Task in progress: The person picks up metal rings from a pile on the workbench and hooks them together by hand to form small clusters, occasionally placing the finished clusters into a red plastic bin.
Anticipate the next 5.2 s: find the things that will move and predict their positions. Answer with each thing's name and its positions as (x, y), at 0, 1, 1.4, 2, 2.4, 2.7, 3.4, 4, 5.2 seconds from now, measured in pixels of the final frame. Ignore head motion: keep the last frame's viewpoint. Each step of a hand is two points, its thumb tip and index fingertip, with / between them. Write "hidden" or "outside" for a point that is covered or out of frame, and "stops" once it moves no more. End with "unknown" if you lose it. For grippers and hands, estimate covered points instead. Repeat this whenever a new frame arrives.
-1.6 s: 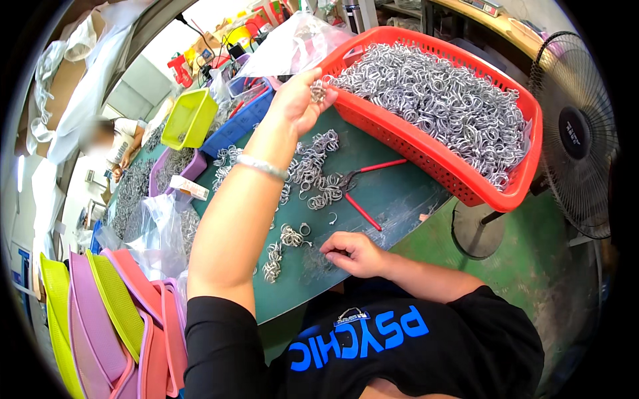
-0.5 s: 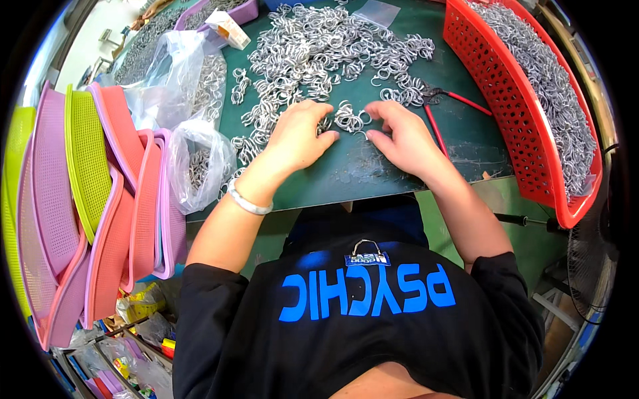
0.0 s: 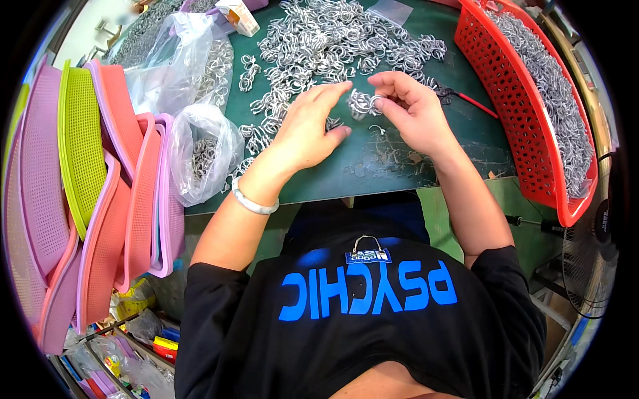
cluster of linked silver metal rings: (362, 104) (375, 113) (377, 115) (379, 122) (383, 123) (384, 126) (390, 126) (391, 121) (385, 123)
left hand: (345, 124)/(348, 90) (371, 122)/(365, 108) (368, 122)/(373, 105) (369, 120)/(372, 113) (376, 126)/(371, 114) (374, 122)/(370, 116) (381, 124)/(372, 114) (378, 137)/(373, 117) (375, 126)/(376, 105)
right hand: (378, 102)/(371, 85) (399, 106)/(383, 93) (389, 110)/(380, 102) (392, 118)/(381, 105) (393, 129)/(385, 101) (393, 132)/(389, 97) (399, 137)/(395, 97) (403, 131)/(400, 90) (398, 125)/(388, 102)

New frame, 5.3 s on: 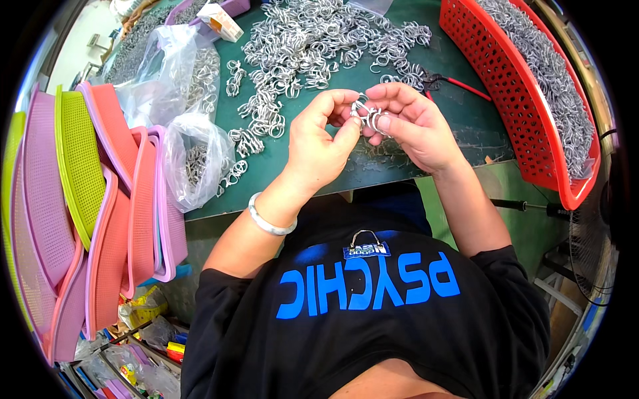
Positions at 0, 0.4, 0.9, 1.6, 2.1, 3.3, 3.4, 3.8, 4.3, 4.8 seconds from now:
cluster of linked silver metal rings: (368, 117) (367, 117) (370, 121) (370, 134) (366, 137) (351, 146) stops
left hand: (357, 119)/(357, 97) (356, 121)/(357, 101) (357, 120)/(361, 102) (359, 124)/(359, 124) (355, 122)/(354, 122) (343, 151)/(342, 143) (343, 150)/(341, 142) (341, 150)/(339, 140) (338, 137)/(348, 128) (338, 135)/(349, 129)
right hand: (381, 116)/(371, 94) (384, 118)/(375, 92) (378, 131)/(376, 79) (375, 149)/(362, 87) (373, 146)/(371, 108) (365, 154)/(353, 112) (367, 152)/(355, 110) (368, 146)/(358, 109) (366, 138)/(358, 108) (371, 133)/(359, 113)

